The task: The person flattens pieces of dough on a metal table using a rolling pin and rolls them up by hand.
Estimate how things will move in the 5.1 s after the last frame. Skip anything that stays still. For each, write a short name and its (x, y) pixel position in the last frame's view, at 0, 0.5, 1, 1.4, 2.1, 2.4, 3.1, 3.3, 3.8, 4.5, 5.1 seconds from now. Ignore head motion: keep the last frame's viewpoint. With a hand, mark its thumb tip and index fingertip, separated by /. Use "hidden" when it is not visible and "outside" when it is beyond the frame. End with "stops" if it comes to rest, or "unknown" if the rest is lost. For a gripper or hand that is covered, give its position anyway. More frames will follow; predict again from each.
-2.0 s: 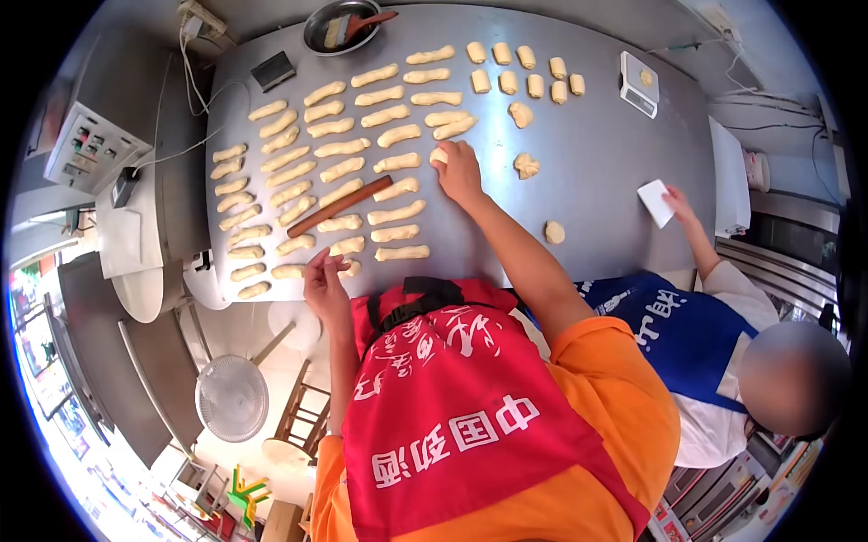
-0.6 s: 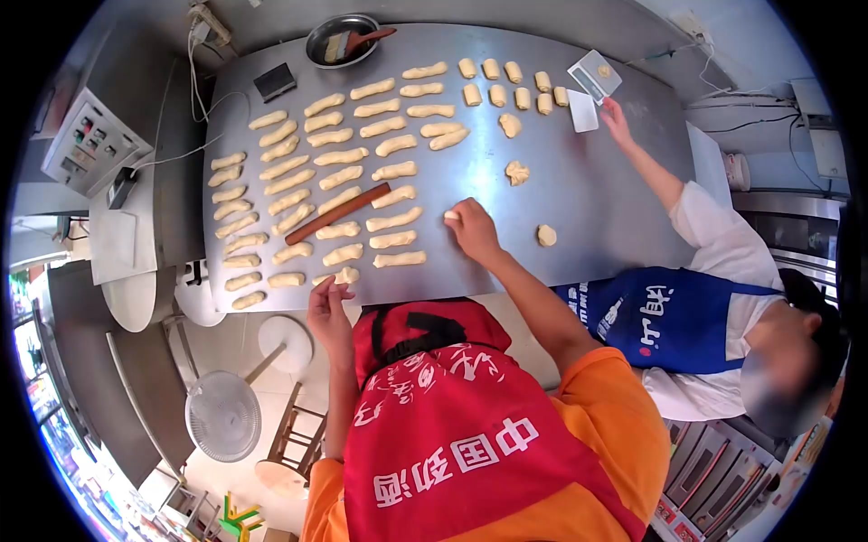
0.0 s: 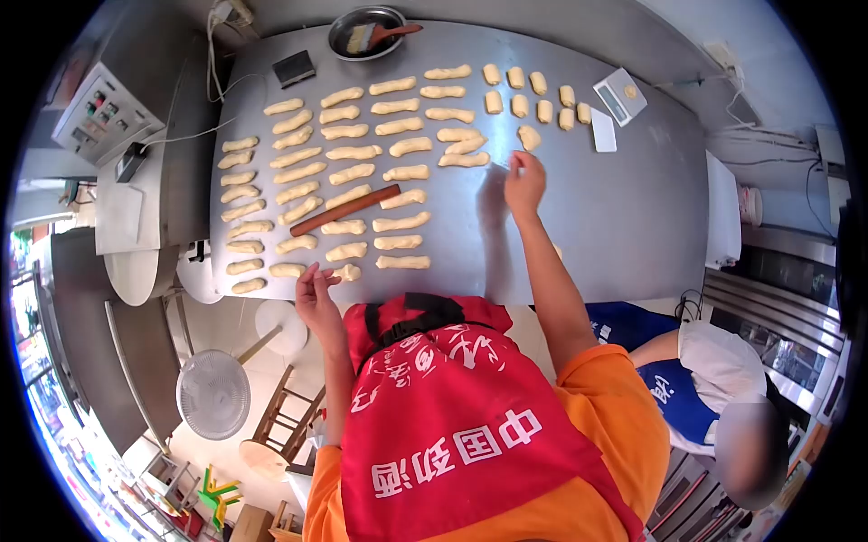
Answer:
pale dough piece: (557, 252) (557, 252) (531, 267) (517, 223) (503, 255) (460, 186) (468, 180) stops
pale dough piece: (530, 186) (530, 186) (530, 186) (530, 186) (530, 186) (530, 186) (529, 248) (534, 217) (538, 196) (511, 250) (523, 202)
left hand: (317, 273)/(319, 265) (315, 274)/(316, 264) (351, 267)/(354, 259) (308, 303)/(310, 296) (274, 289)/(276, 281) (294, 282)/(296, 274) (318, 274)/(319, 267) (312, 278)/(313, 271) (318, 275)/(319, 265) (315, 291)/(316, 282) (312, 327)/(311, 319)
right hand: (505, 161)/(511, 151) (508, 201)/(521, 185) (525, 273)/(538, 254) (519, 171)/(549, 154) (500, 245)/(501, 242) (477, 187)/(478, 182) (518, 276)/(524, 256) (516, 229)/(537, 207) (515, 168)/(552, 156) (499, 255)/(522, 228) (526, 170)/(554, 160)

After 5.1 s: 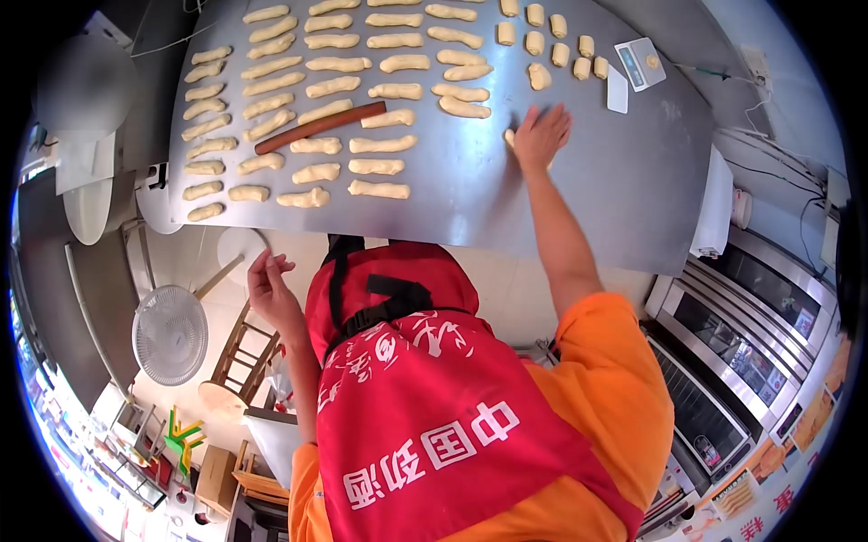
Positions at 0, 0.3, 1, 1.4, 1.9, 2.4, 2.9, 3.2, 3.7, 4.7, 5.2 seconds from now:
wooden rolling pin: (320, 126) (320, 126) (320, 126) (320, 126) (320, 126) (320, 126) (320, 126) (320, 126) (318, 126) (463, 229) (460, 226)
pale dough piece: (521, 142) (493, 186) (458, 141) stops
pale dough piece: (538, 76) (538, 76) (538, 76) (537, 71) (505, 195) (521, 164) (486, 170) (459, 170) stops
pale dough piece: (273, 30) (273, 30) (273, 30) (273, 30) (273, 30) (273, 30) (273, 30) (273, 30) (273, 30) (276, 30) (286, 8)
left hand: (269, 261)/(269, 250) (266, 245)/(266, 234) (266, 210)/(269, 199) (282, 196)/(283, 185) (283, 201)/(286, 191) (276, 232)/(279, 222) (296, 212)/(300, 203) (310, 209)/(310, 200) (285, 136)/(287, 130) (261, 41)/(262, 28) (287, 2)/outside
right hand: (531, 109)/(563, 105) (479, 199)/(509, 175) (506, 134)/(511, 124) (530, 75)/(538, 68) (481, 202)/(520, 179) (492, 160)/(515, 141) (514, 168)/(509, 154) (506, 192)/(518, 173) (526, 198)/(523, 190) (458, 238)/(466, 237) (458, 243)/(467, 243)

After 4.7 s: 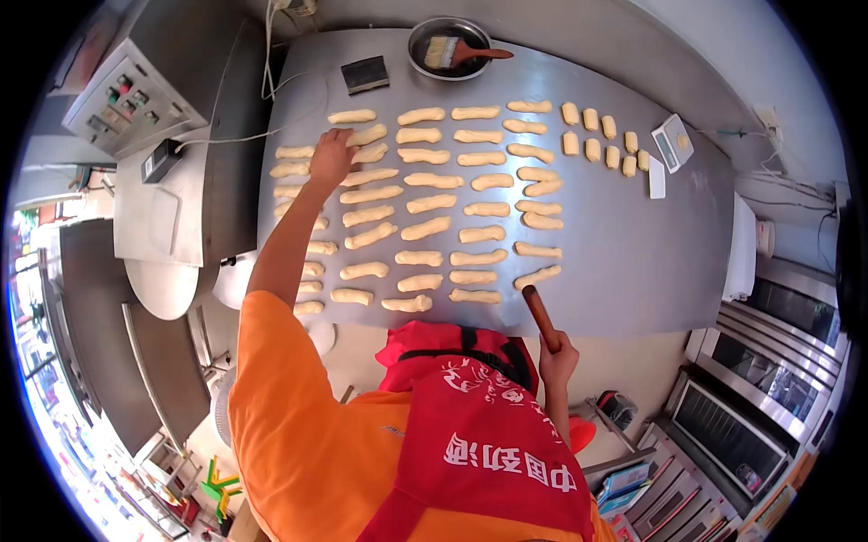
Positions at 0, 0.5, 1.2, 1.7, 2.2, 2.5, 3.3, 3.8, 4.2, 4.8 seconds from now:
wooden rolling pin: (544, 325) (543, 323) (608, 332) (626, 352) (615, 337) (614, 301) (654, 240) (624, 274) (590, 301) (563, 316)
pale dough piece: (365, 135) (397, 128) (702, 254) (659, 286) (622, 284) (636, 294) (646, 272) (646, 277) (638, 284) (631, 291)
left hand: (353, 147)/(352, 133) (394, 124)/(390, 116) (703, 249)/(701, 231) (642, 301)/(640, 275) (588, 332)/(606, 305) (612, 300)/(625, 275) (662, 235)/(669, 215) (640, 249)/(639, 232) (600, 284)/(613, 261) (537, 326)/(549, 310)
right hand: (543, 335)/(549, 334) (542, 338)/(548, 337) (594, 343)/(591, 344) (610, 357)/(604, 360) (601, 352)/(595, 357) (619, 319)/(628, 315) (661, 251)/(669, 251) (638, 290)/(640, 292) (608, 304)/(630, 296) (596, 325)/(616, 312)

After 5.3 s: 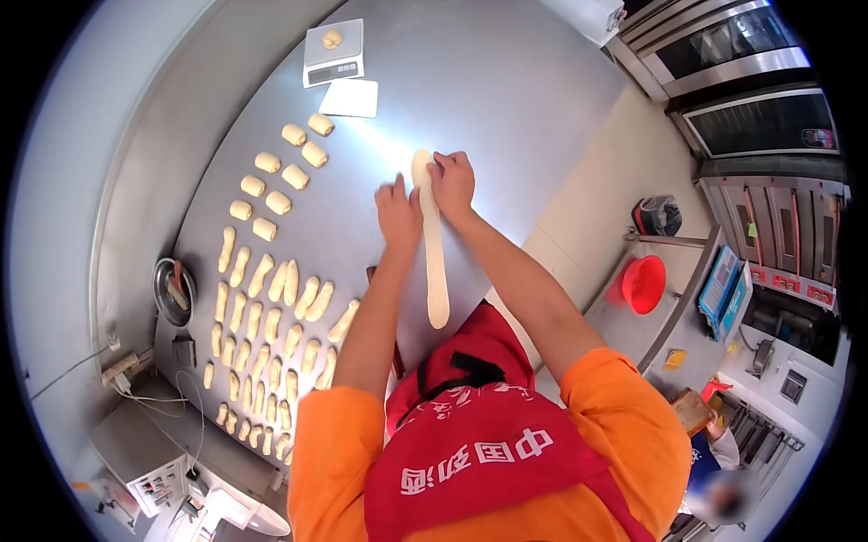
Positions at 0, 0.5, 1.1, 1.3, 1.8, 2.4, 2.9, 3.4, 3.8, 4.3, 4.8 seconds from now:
pale dough piece: (433, 237) (435, 264) (458, 367) (440, 364) (420, 235) (421, 247) (420, 240) (418, 224) stops
left hand: (415, 191)/(404, 174) (415, 215)/(415, 211) (425, 324)/(420, 310) (378, 282)/(374, 230) (405, 295)/(417, 281) (423, 312)/(418, 294) (379, 167)/(378, 163) (384, 166)/(387, 148) (392, 224)/(398, 198) (385, 163)/(384, 150) (394, 165)/(389, 142)
right hand: (432, 164)/(436, 155) (448, 214)/(447, 212) (484, 314)/(473, 307) (481, 267)/(459, 246) (459, 278)/(448, 271) (454, 313)/(445, 300) (399, 170)/(399, 167) (425, 136)/(420, 127) (432, 218)/(427, 195) (428, 151)/(424, 143) (430, 157)/(417, 144)

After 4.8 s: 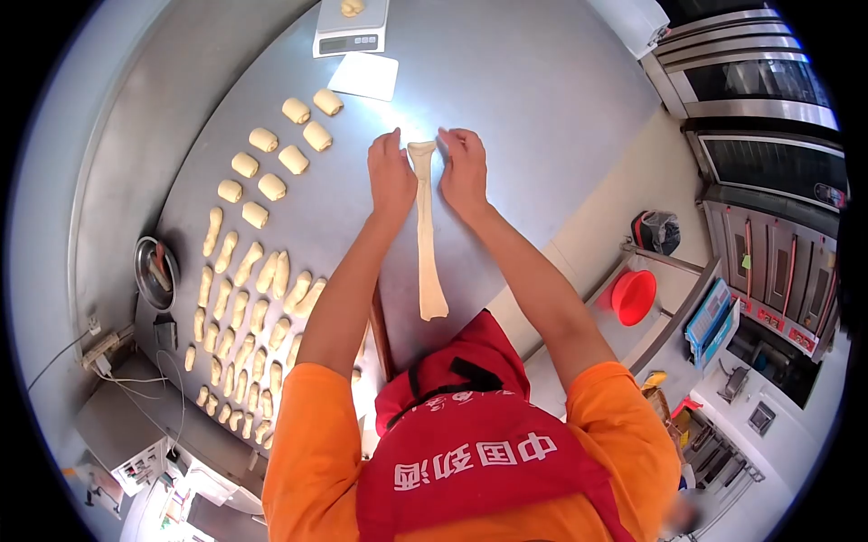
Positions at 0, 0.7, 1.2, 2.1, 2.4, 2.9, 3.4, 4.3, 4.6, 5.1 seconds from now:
wooden rolling pin: (380, 328) (380, 328) (380, 328) (380, 328) (380, 328) (380, 328) (375, 324) (376, 343) (386, 333) (442, 299)
pale dough piece: (425, 224) (425, 211) (427, 233) (429, 284) (432, 293) (434, 302) (432, 319) (292, 212) stops
pale dough piece: (190, 356) (190, 356) (190, 356) (190, 356) (190, 356) (190, 356) (190, 356) (190, 356) (191, 355) (206, 337)
left hand: (407, 160)/(404, 134) (420, 234)/(423, 211) (425, 264)/(424, 244) (426, 303)/(423, 299) (425, 289)/(426, 278) (432, 314)/(430, 294) (373, 348)/(367, 336) (194, 368)/(181, 367) (198, 357)/(190, 357) (202, 345)/(206, 326)
right hand: (448, 156)/(436, 139) (443, 230)/(431, 214) (443, 261)/(433, 250) (441, 304)/(443, 300) (444, 288)/(443, 285) (445, 305)/(447, 303) (435, 339)/(426, 312) (360, 316)/(344, 303) (394, 320)/(373, 313) (450, 335)/(461, 324)

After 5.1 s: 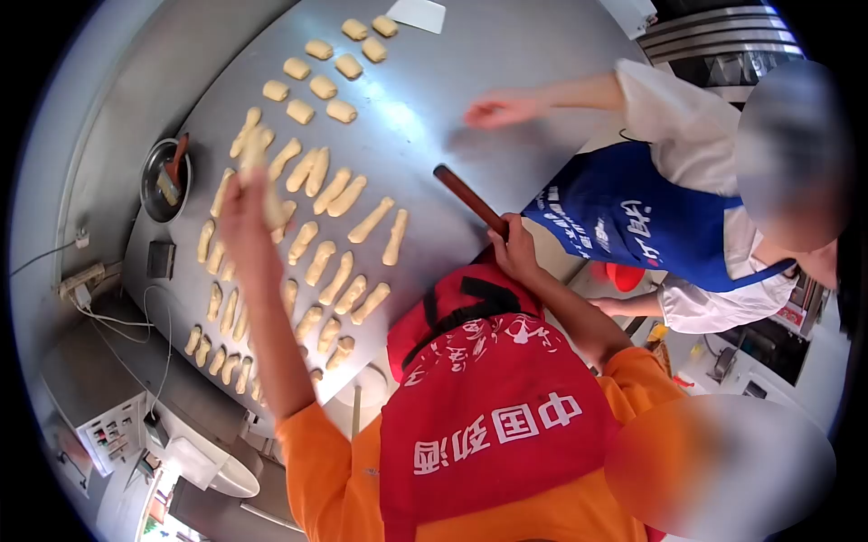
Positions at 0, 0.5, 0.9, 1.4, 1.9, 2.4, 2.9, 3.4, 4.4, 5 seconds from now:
wooden rolling pin: (479, 206) (490, 235) (494, 229) (486, 236) (490, 188) (488, 158) (487, 177) (469, 198) (480, 163) (475, 222)
pale dough piece: (259, 173) (447, 192) (451, 204) (452, 203) (452, 206) (462, 192) (463, 190) (465, 191) (467, 173) (464, 180)
left hand: (257, 174)/(258, 168) (456, 208)/(436, 194) (466, 223)/(434, 192) (440, 216)/(436, 197) (441, 213)/(438, 193) (465, 183)/(463, 165) (468, 198)/(443, 186) (453, 199)/(443, 172) (459, 171)/(452, 149) (461, 204)/(446, 170)
right hand: (491, 233)/(502, 221) (499, 262)/(512, 256) (497, 260)/(510, 255) (489, 265)/(497, 258) (479, 230)/(481, 213) (471, 187)/(471, 160) (473, 207)/(472, 192) (492, 209)/(494, 186) (491, 180)/(501, 163) (479, 210)/(495, 180)

